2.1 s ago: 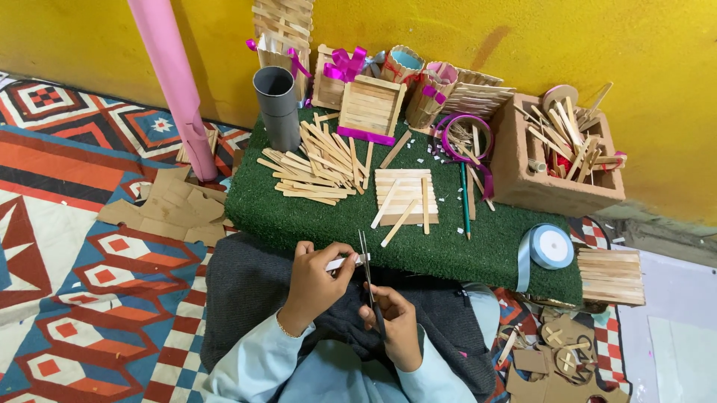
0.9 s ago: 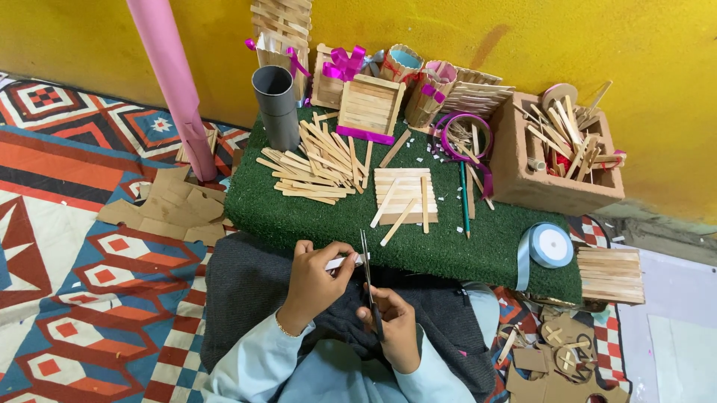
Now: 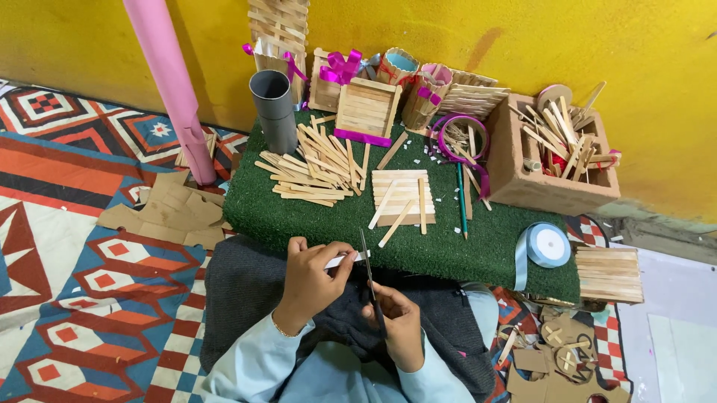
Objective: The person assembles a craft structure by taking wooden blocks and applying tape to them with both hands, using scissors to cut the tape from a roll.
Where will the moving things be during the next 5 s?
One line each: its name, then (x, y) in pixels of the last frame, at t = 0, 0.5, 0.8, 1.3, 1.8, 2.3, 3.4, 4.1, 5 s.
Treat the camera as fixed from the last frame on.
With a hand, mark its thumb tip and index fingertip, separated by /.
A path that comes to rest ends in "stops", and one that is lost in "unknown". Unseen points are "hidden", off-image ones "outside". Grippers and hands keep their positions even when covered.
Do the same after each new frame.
black-handled scissors: (371, 284) (421, 275) (397, 270) (380, 265) (376, 272) (380, 268) (406, 221) (419, 238) (385, 269)
white tape roll: (338, 261) (309, 232) (326, 190) (332, 207) stops
wooden popsicle stick: (395, 224) (395, 224) (395, 224) (395, 224) (395, 224) (395, 224) (395, 224) (388, 237) (344, 265)
left hand: (354, 253)/(352, 257) (324, 228)/(323, 219) (351, 206)/(353, 187) (359, 220)/(362, 213) (358, 250)/(363, 251) (350, 244)/(354, 245) (325, 225)/(328, 226) (314, 231)/(300, 217) (317, 250)/(317, 231)
right hand: (363, 309)/(369, 283) (404, 289)/(417, 269) (382, 291)/(401, 266) (379, 296)/(390, 268) (389, 303)/(385, 269) (390, 295)/(390, 265) (398, 250)/(409, 228) (392, 256)/(418, 234) (364, 285)/(376, 256)

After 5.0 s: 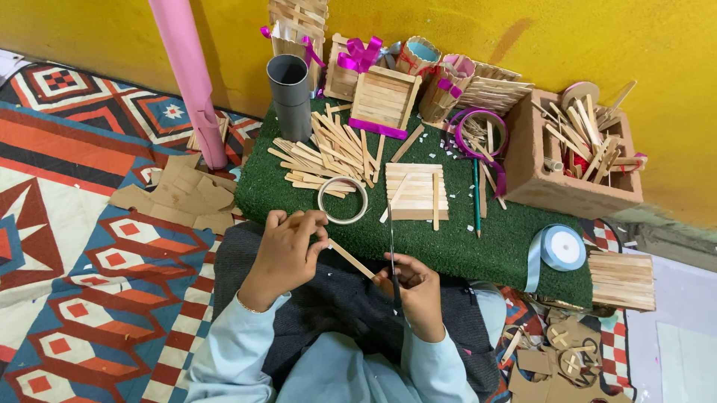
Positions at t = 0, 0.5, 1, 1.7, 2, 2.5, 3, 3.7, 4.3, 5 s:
black-handled scissors: (393, 266) (391, 267) (389, 269) (393, 268) (398, 262) (428, 242) (445, 229) (420, 239) (414, 244) (371, 292)
white tape roll: (342, 199) (342, 199) (342, 199) (342, 199) (342, 199) (342, 199) (342, 199) (351, 227) (368, 256) (335, 251)
wooden popsicle stick: (353, 261) (351, 262) (351, 264) (352, 266) (352, 263) (383, 227) (406, 200) stops
left hand: (326, 244)/(327, 225) (328, 242)/(329, 225) (326, 239)/(330, 226) (334, 242)/(323, 221) (333, 239)/(323, 240) (315, 222)/(313, 232) (325, 224)/(325, 227) (346, 247)/(348, 245) (364, 267)/(367, 255) (344, 247)/(345, 247)
right hand: (371, 281)/(385, 253) (371, 283)/(383, 257) (370, 286)/(380, 263) (372, 286)/(382, 265) (373, 285)/(385, 263) (399, 255)/(417, 242) (416, 240)/(434, 223) (384, 259)/(400, 236) (377, 263)/(391, 247) (354, 311)/(356, 290)

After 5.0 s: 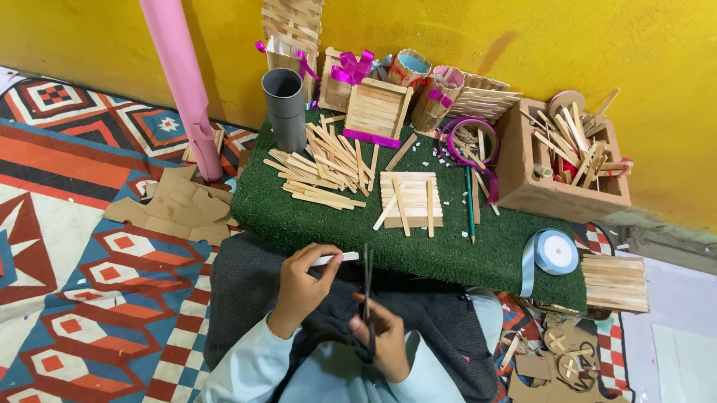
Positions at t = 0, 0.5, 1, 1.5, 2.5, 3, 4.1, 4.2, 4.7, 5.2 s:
black-handled scissors: (367, 300) (362, 298) (363, 294) (362, 294) (363, 292) (370, 287) (394, 269) (388, 271) (381, 277) (441, 237)
white tape roll: (330, 260) (335, 266) (334, 267) (333, 267) (332, 267) (338, 262) (344, 209) stops
left hand: (339, 255)/(341, 255) (347, 263)/(348, 264) (346, 264)/(347, 264) (346, 264)/(347, 265) (346, 264)/(347, 264) (349, 260)/(352, 259) (364, 227)/(363, 221) (363, 225)/(362, 222) (354, 252)/(366, 257) (350, 251)/(354, 257)
right hand: (351, 319)/(353, 298) (347, 320)/(349, 296) (348, 314)/(349, 292) (347, 314)/(348, 294) (348, 314)/(351, 293) (356, 311)/(366, 284) (382, 292)/(396, 273) (380, 292)/(395, 270) (382, 300)/(388, 270) (432, 258)/(443, 236)

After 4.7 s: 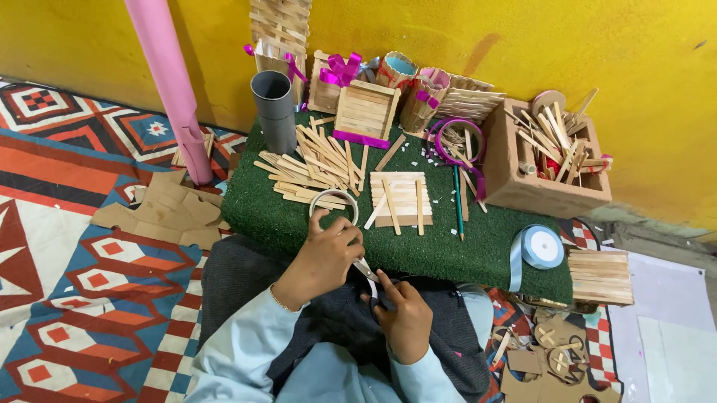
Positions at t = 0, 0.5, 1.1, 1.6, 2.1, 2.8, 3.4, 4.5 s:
black-handled scissors: (372, 278) (431, 237) (436, 241) (406, 274) (402, 275) (401, 276) (407, 268) (437, 156)
wooden popsicle stick: (419, 207) (419, 207) (409, 233) (362, 276) (360, 278) (360, 279) (367, 261) (397, 172)
left hand: (345, 254)/(356, 258) (340, 252)/(344, 258) (323, 260)/(305, 229) (324, 261)/(333, 233) (331, 255)/(345, 227) (313, 255)/(346, 220) (328, 233)/(353, 203) (345, 176)/(346, 174)
right hand: (374, 301)/(379, 270) (422, 258)/(432, 236) (409, 257)/(428, 235) (389, 297)/(391, 271) (388, 300)/(390, 274) (386, 302)/(388, 274) (388, 286)/(393, 261) (417, 174)/(426, 150)

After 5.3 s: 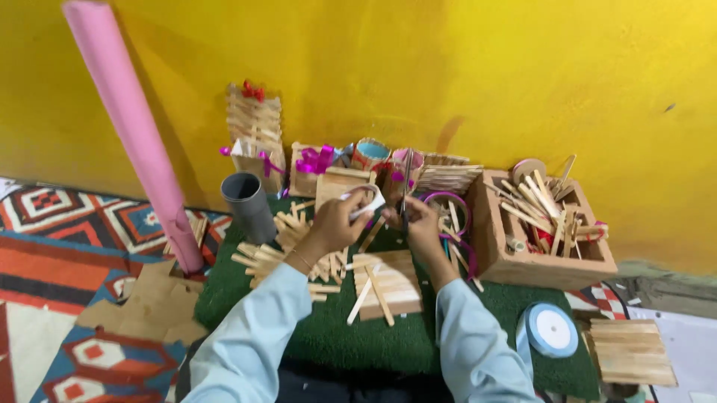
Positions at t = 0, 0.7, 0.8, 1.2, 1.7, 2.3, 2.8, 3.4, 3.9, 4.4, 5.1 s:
black-handled scissors: (404, 198) (408, 211) (407, 211) (387, 221) (371, 232) stops
white tape roll: (362, 203) (355, 215) (352, 216) (340, 204) (340, 201) (341, 204) (342, 205) (338, 203) (343, 210) stops
left hand: (370, 220)/(364, 214) (371, 230)/(364, 225) (370, 230)/(363, 223) (350, 203)/(352, 196) (351, 199)/(354, 193) (354, 204)/(357, 197) (355, 206)/(357, 197) (347, 198)/(350, 200) (357, 205)/(358, 207) stops
right hand: (381, 215)/(392, 197) (381, 229)/(392, 211) (380, 231)/(390, 213) (375, 236)/(375, 225) (359, 245)/(359, 235) (359, 243)/(357, 235) (360, 247)/(361, 234) stops

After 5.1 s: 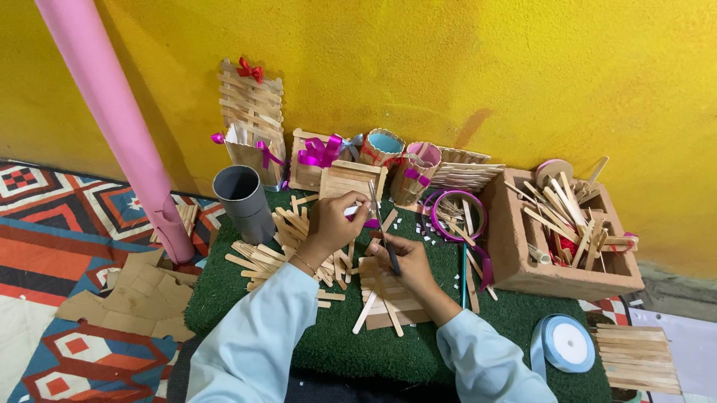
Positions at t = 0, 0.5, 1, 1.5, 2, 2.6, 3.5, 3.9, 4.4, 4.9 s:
black-handled scissors: (382, 231) (382, 231) (383, 231) (381, 231) (382, 231) (382, 230) (406, 219) (395, 217) (390, 218) (390, 220)
white tape roll: (353, 209) (352, 209) (353, 209) (352, 209) (351, 209) (348, 209) (354, 215) (350, 205) (335, 172) (358, 190)
left hand: (367, 204)/(369, 206) (368, 204)/(370, 207) (367, 204)/(370, 207) (365, 205)/(369, 206) (363, 204)/(367, 204) (363, 204)/(366, 205) (367, 216)/(372, 203) (358, 208)/(366, 184) (361, 196)/(368, 189) (366, 202)/(365, 201)
right hand: (370, 247)/(372, 235) (368, 247)/(371, 237) (371, 248)/(372, 237) (371, 248)/(373, 237) (372, 248)/(375, 236) (370, 250)/(374, 235) (382, 235)/(396, 213) (390, 244)/(401, 217) (401, 248)/(400, 217) (404, 245)/(403, 216)

